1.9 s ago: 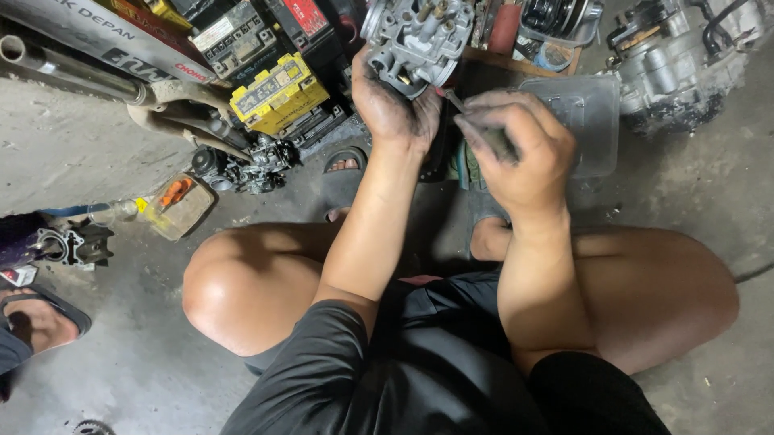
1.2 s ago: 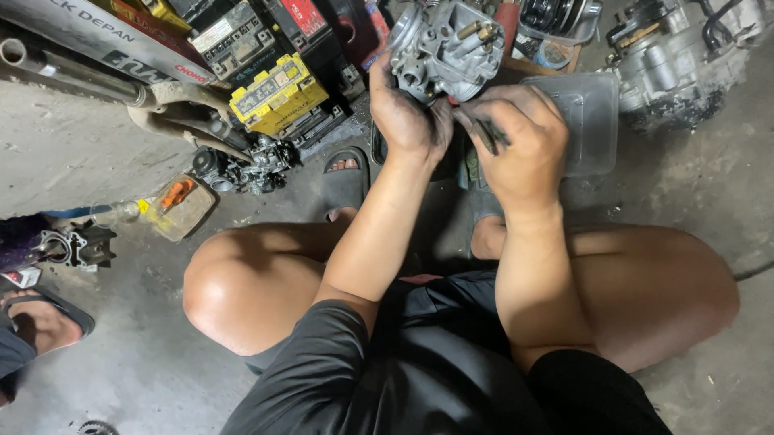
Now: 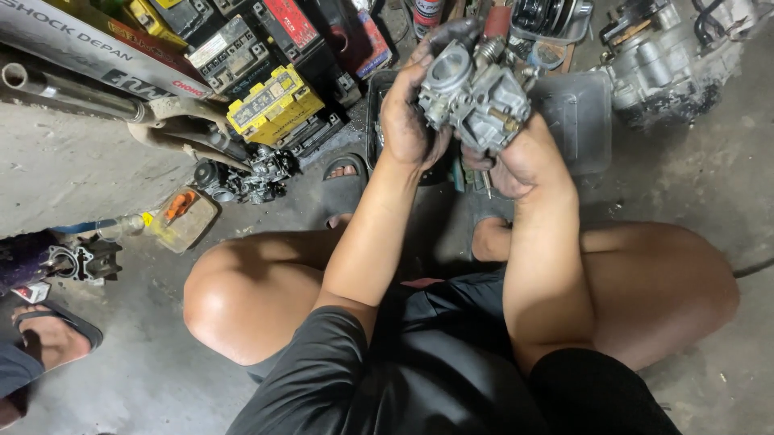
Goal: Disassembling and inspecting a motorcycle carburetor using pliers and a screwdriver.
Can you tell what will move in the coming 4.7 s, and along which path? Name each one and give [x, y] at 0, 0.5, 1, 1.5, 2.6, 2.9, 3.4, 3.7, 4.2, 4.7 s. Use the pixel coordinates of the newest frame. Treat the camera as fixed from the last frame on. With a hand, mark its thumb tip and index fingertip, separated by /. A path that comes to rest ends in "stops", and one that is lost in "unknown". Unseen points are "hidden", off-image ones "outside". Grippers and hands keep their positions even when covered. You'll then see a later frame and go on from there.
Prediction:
silver carburetor body: [474, 97] [443, 84] [475, 93] [458, 106] stops
black and red screwdriver: [486, 179] [539, 80] [668, 102] [614, 82] [611, 63] [611, 64] [611, 65] [606, 67] [617, 64] [605, 123]
small brass carburetor jet: [510, 126] [472, 104] [513, 103] [479, 116] [481, 115] [482, 115] [482, 112] [483, 105] [486, 110] [495, 118]
left hand: [425, 67]/[452, 29] [392, 57]/[432, 17] [434, 61]/[459, 65] [423, 79]/[448, 79] [417, 83]/[437, 82] [417, 83]/[438, 82] [419, 84]/[437, 82] [413, 83]/[431, 82] [409, 81]/[428, 72] [411, 82]/[426, 66]
right hand: [485, 102]/[473, 102] [570, 64]/[521, 78] [748, 141]/[687, 66] [628, 105]/[587, 78] [637, 83]/[594, 56] [635, 85]/[595, 57] [636, 86]/[594, 55] [607, 79]/[581, 55] [601, 55]/[752, 48] [675, 137]/[701, 107]

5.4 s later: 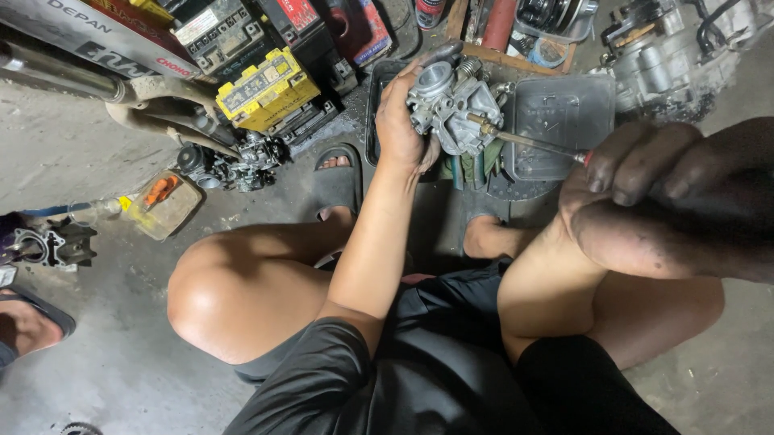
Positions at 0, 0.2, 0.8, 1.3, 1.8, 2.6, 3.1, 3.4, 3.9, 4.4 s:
black and red screwdriver: [611, 167] [613, 166] [614, 153] [630, 150] [636, 152] [633, 147] [632, 148] [633, 137] [636, 141] [618, 132]
right hand: [754, 267]/[698, 189] outside/[697, 204] [741, 213]/[690, 168] [696, 209]/[650, 71] [710, 213]/[626, 130] [679, 200]/[637, 101] [697, 201]/[663, 73] [662, 150]/[680, 94] [685, 218]/[713, 113] [702, 167]/outside

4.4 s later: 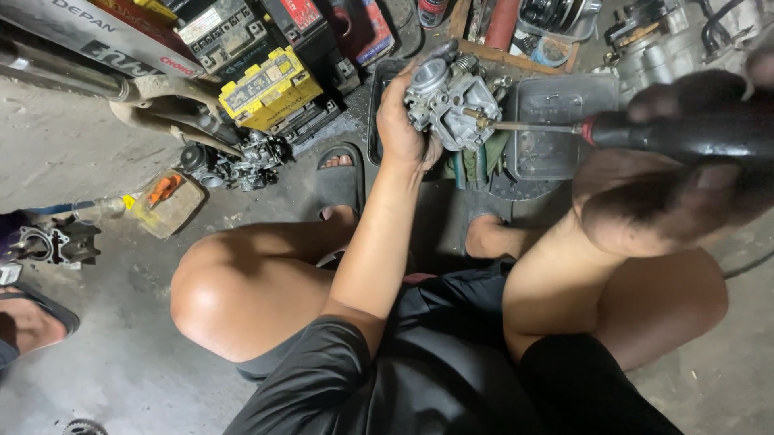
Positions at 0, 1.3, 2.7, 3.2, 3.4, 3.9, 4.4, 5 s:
silver carburetor body: [452, 104] [459, 108] [467, 110] [471, 116] [473, 116] [476, 122] [461, 108] [455, 103]
black and red screwdriver: [623, 130] [620, 148] [632, 175] [634, 180] [634, 178] [650, 180] [621, 113] [615, 99]
small brass carburetor jet: [484, 122] [487, 129] [498, 132] [499, 137] [501, 139] [504, 146] [486, 122] [478, 109]
left hand: [405, 78]/[426, 54] [414, 79]/[435, 57] [423, 82]/[440, 61] [430, 83]/[450, 64] [431, 84]/[456, 67] [441, 88]/[463, 71] [420, 79]/[439, 79] [414, 76]/[434, 75]
right hand: [708, 167]/outside [728, 182]/[713, 181] [659, 231]/[698, 175] [658, 234]/[685, 210] [685, 233]/[687, 192] [639, 220]/[652, 180] [682, 148]/outside [648, 118]/outside

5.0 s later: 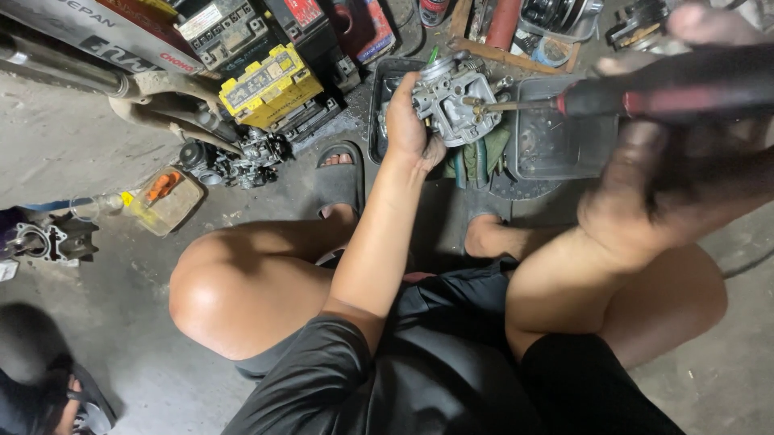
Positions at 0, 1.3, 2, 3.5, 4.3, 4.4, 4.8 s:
silver carburetor body: [456, 103] [454, 97] [450, 93] [435, 89] [431, 87] stops
black and red screwdriver: [617, 97] [617, 80] [647, 70] [557, 70] [546, 69] stops
small brass carburetor jet: [479, 109] [477, 99] [475, 93] [479, 92] [472, 90] stops
left hand: [415, 76]/[435, 75] [411, 75]/[429, 72] [408, 74]/[428, 69] [384, 71]/[402, 59] stops
right hand: [649, 115]/outside [546, 86]/[676, 30] [596, 73]/[638, 32] [476, 112]/[531, 65] [464, 115]/[521, 71] [471, 103]/[517, 73] [469, 101]/[515, 71]

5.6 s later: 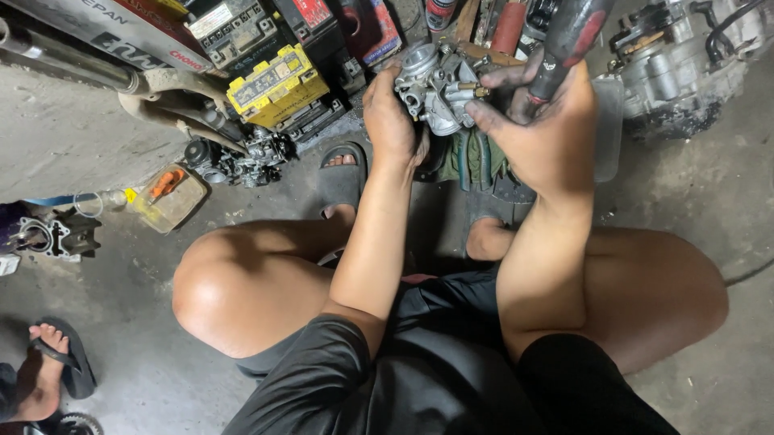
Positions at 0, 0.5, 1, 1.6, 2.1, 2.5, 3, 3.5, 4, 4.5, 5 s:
silver carburetor body: [437, 88] [436, 90] [436, 91] [438, 89] [438, 89] [439, 89] [436, 90] [436, 91] [427, 89] [409, 92] [387, 88]
black and red screwdriver: [551, 73] [546, 73] [552, 75] [551, 75] [549, 73] [549, 74] [543, 75] [543, 75] [564, 76] [567, 82] [543, 74]
small brass carburetor jet: [480, 92] [479, 93] [479, 94] [483, 94] [483, 94] [485, 93] [480, 97] [482, 97] [489, 91] [491, 110] [463, 106]
left hand: [388, 74]/[405, 61] [388, 74]/[405, 59] [389, 72]/[407, 58] [390, 71]/[406, 57] [390, 72]/[408, 58] [390, 71]/[408, 58] [389, 71]/[407, 61] [389, 72]/[407, 60] [379, 72]/[396, 60] [362, 74]/[391, 60] [343, 73]/[369, 58]
right hand: [472, 111]/[527, 77] [471, 108]/[522, 79] [481, 105]/[525, 83] [485, 105]/[526, 81] [477, 114]/[525, 73] [479, 112]/[526, 74] [482, 104]/[521, 85] [476, 113]/[522, 88] [498, 101]/[535, 86] [501, 122]/[544, 99] [482, 108]/[514, 85]

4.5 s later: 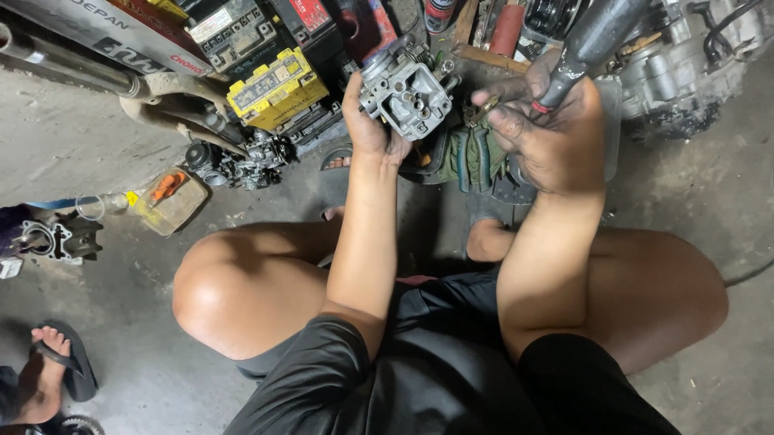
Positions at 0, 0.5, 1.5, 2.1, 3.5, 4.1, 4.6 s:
silver carburetor body: [406, 92] [384, 87] [367, 81] [402, 89] [415, 89] [411, 85] [448, 111]
black and red screwdriver: [562, 80] [537, 73] [481, 62] hidden [444, 162] stops
small brass carburetor jet: [486, 108] [459, 105] hidden hidden hidden hidden hidden
left hand: [359, 74]/[388, 60] [340, 73]/[366, 58] [323, 72]/[345, 57] [358, 70]/[381, 63] [376, 67]/[394, 43] [382, 59]/[387, 38] [447, 124]/[473, 51]
right hand: [496, 120]/[539, 96] [478, 106]/[510, 83] [482, 104]/[488, 74] [470, 146]/[479, 133] [454, 106]/[454, 93] [486, 88]/[491, 83] [496, 75]/[466, 79]

